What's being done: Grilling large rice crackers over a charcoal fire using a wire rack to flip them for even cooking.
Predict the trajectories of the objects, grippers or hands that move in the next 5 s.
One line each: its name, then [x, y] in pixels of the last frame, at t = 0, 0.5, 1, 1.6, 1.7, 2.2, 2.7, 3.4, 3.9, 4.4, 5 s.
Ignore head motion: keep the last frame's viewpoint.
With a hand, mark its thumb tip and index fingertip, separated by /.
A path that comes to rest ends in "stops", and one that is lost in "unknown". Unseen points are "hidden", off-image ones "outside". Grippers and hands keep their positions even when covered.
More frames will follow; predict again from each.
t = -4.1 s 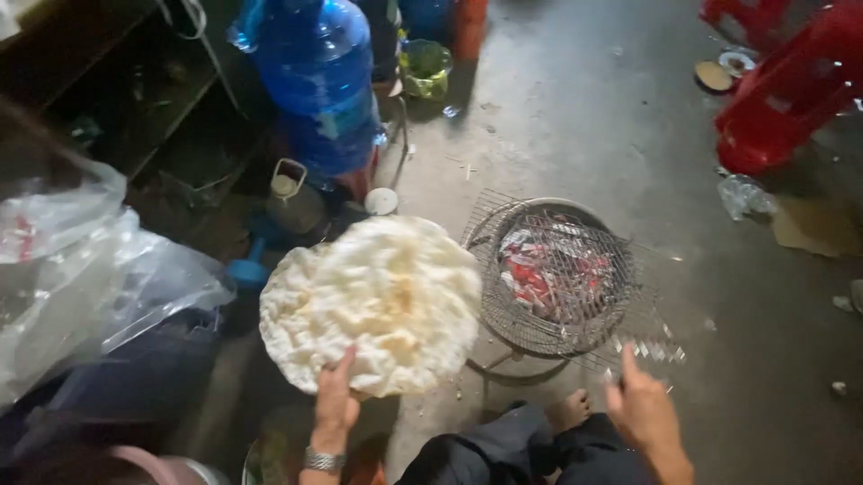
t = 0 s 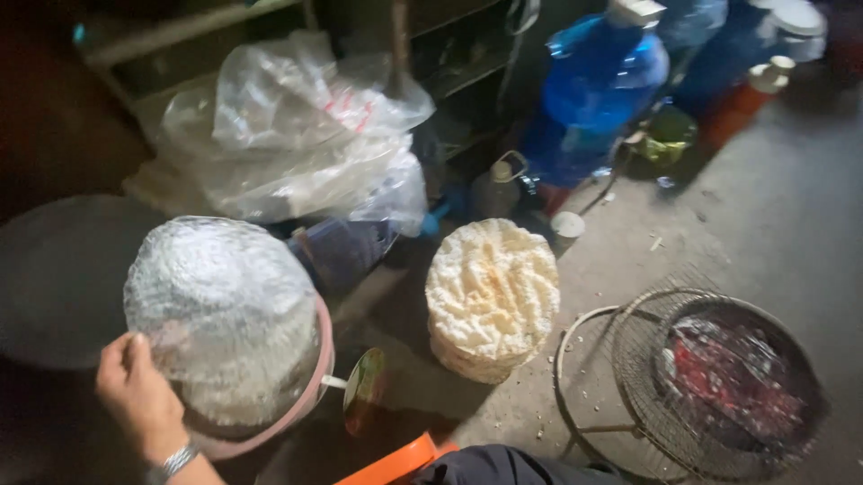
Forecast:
thin speckled rice cracker: [220, 317] [602, 365] outside outside [702, 455] [576, 320] [589, 324] [673, 368] [686, 369] stops
wire rack with handle: [708, 391] [708, 391] [708, 391] [708, 391] [708, 391] [736, 421] [714, 420] [827, 434] [771, 422] [759, 424] [725, 415]
rectangular wire grate: [721, 364] [721, 364] [721, 364] [721, 364] [721, 364] [721, 364] [721, 364] [721, 364] [721, 364] [721, 364] [694, 385]
left hand: [141, 343]/[140, 333] [506, 308]/[514, 309] outside [616, 477]/[607, 430] [593, 441]/[580, 440] [515, 332]/[502, 334] [530, 334]/[523, 334] [616, 370]/[611, 368] [625, 392]/[624, 399] [542, 404]/[541, 411] [568, 334]/[559, 328]

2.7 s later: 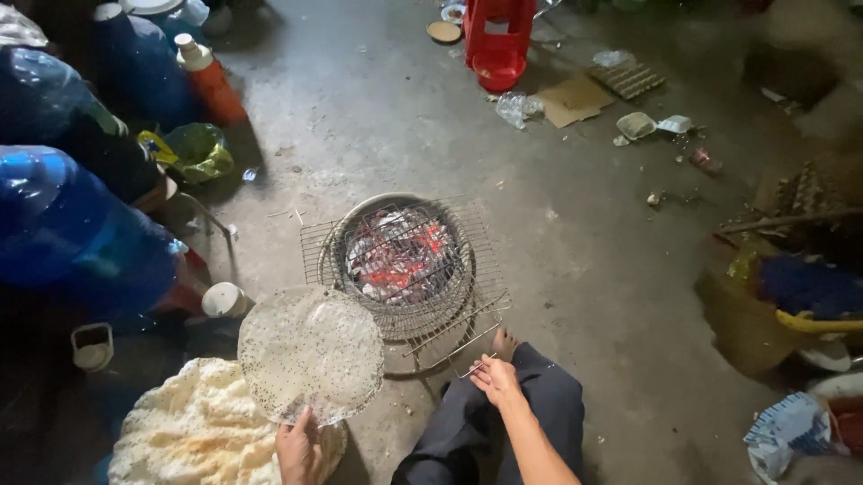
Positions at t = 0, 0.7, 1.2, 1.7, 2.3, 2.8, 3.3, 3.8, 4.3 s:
thin speckled rice cracker: [310, 354] [380, 287] [382, 279] stops
wire rack with handle: [425, 280] [424, 259] [422, 264] [422, 273] [420, 276] [416, 272] [418, 264] stops
left hand: [303, 411]/[301, 419] [372, 328]/[369, 332] [386, 339]/[394, 337] [380, 412]/[387, 412] [321, 364]/[317, 364] [318, 355]/[316, 352] [330, 381]/[334, 378] [366, 414]/[360, 402] [376, 375]/[378, 373]
right hand: [485, 356]/[478, 361] [486, 327]/[477, 315] [479, 358]/[477, 355] [480, 367]/[477, 373] [511, 334]/[494, 344] [518, 278]/[500, 287] [536, 311]/[542, 312] [557, 383]/[575, 368] [499, 381]/[495, 352]

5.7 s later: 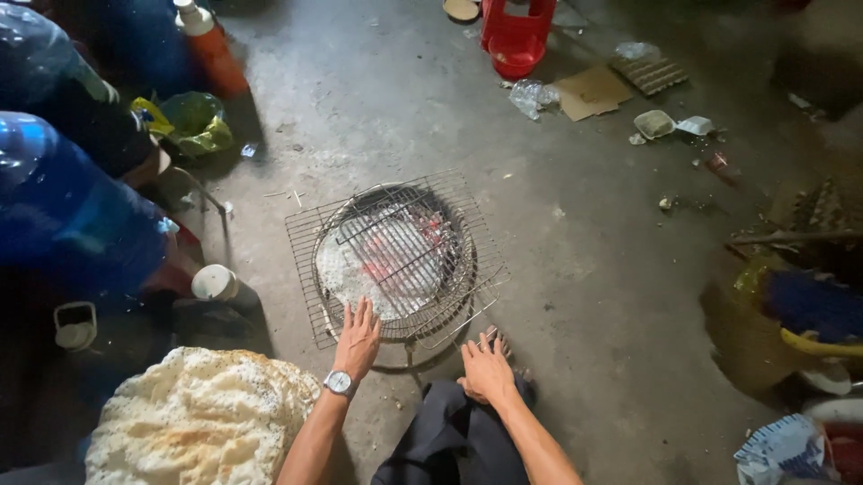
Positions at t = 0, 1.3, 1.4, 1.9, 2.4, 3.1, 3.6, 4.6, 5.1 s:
left hand: [377, 332]/[375, 316] [363, 340]/[369, 311] stops

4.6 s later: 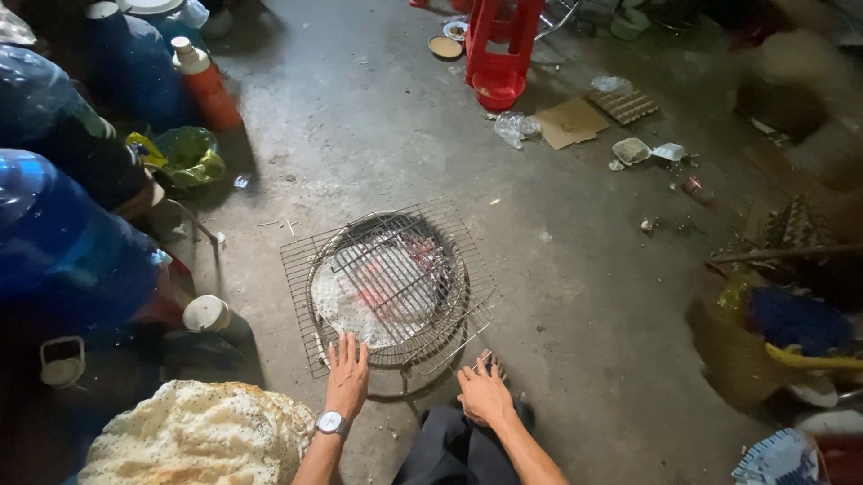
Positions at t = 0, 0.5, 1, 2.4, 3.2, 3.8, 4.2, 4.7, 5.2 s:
thin speckled rice cracker: [372, 295] [372, 295] [372, 295] [372, 295] [372, 295] [372, 295] [372, 295] [373, 290] [407, 330]
wire rack with handle: [409, 280] [409, 280] [409, 280] [409, 280] [409, 280] [409, 280] [409, 280] [419, 269] [403, 220]
left hand: [358, 369]/[361, 341] [359, 368]/[361, 341] [357, 369]/[361, 341] [357, 363]/[362, 335] [355, 361]/[362, 336] [358, 355]/[364, 337] [363, 353]/[368, 332] [367, 337]/[371, 314] [355, 364]/[356, 346]
right hand: [462, 399]/[465, 377] [462, 399]/[465, 375] [462, 399]/[464, 376] [461, 401]/[464, 379] [461, 403]/[465, 384] [460, 404]/[465, 386] [461, 398]/[464, 382] [460, 346]/[458, 329] [464, 229]/[455, 222]

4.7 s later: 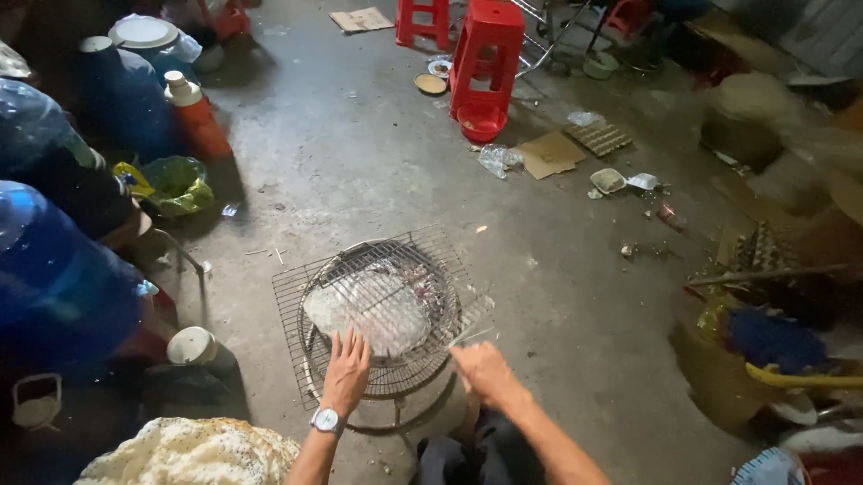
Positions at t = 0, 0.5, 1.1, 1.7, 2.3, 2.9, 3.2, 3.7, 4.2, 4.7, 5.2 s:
thin speckled rice cracker: [367, 313] [402, 352] [382, 327] stops
wire rack with handle: [411, 291] [396, 243] [407, 296] [409, 307] [408, 309] [409, 309] [408, 309] [409, 308] [408, 309] [409, 310] [412, 303]
left hand: [361, 361]/[365, 337] [350, 388]/[351, 370] [367, 379]/[367, 373] [366, 431]/[365, 421] [373, 408]/[360, 370] [364, 404]/[362, 363] [364, 400]/[363, 361] [366, 396]/[363, 359] stops
right hand: [455, 368]/[452, 350] [457, 251]/[449, 245] [451, 387]/[441, 351] [453, 412]/[447, 380] [451, 416]/[446, 382] [450, 418]/[445, 384] [450, 416]/[446, 384] [450, 417]/[446, 385] [452, 418]/[447, 386] [452, 419]/[447, 387] [453, 412]/[449, 378]

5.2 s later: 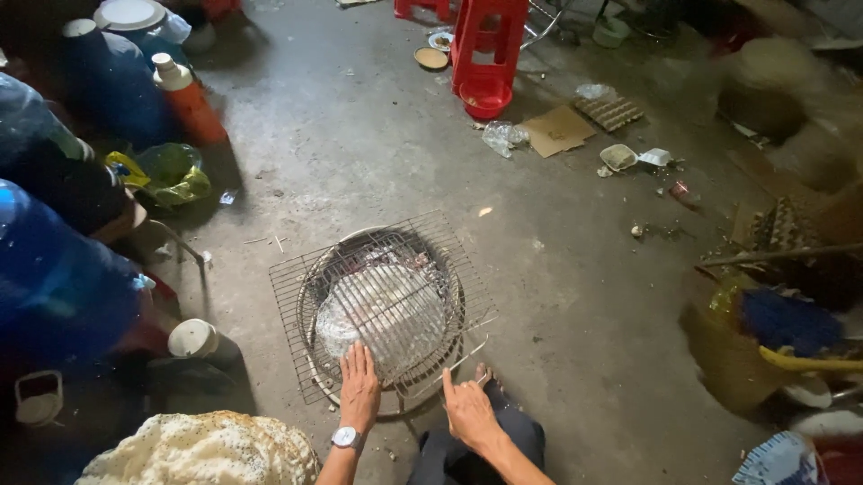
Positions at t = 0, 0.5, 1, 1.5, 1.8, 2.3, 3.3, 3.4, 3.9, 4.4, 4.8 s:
thin speckled rice cracker: [380, 321] [392, 298] [381, 312] [371, 327] [369, 333] [373, 334] [372, 324] [374, 320] [381, 301] [391, 317] [394, 320]
wire rack with handle: [410, 292] [386, 252] [373, 249] [409, 296] [407, 299] [411, 298] [409, 292] [405, 277] [368, 241] [413, 297] [411, 299]
left hand: [367, 381]/[365, 346] [370, 321]/[377, 299] [370, 357]/[374, 360] [356, 377]/[366, 384] [350, 382]/[360, 389] [347, 395]/[334, 382] [370, 374]/[374, 348] [373, 362]/[380, 336] [363, 344]/[368, 342] [380, 368]/[388, 363] [387, 375]/[396, 374]
right hand: [451, 403]/[447, 369] [433, 285]/[436, 250] [412, 267]/[411, 231] [436, 409]/[439, 373] [436, 411]/[439, 377] [437, 411]/[440, 378] [447, 394]/[446, 358] [449, 347]/[444, 312] [413, 233]/[407, 202] [453, 395]/[453, 362] [462, 403]/[454, 369]

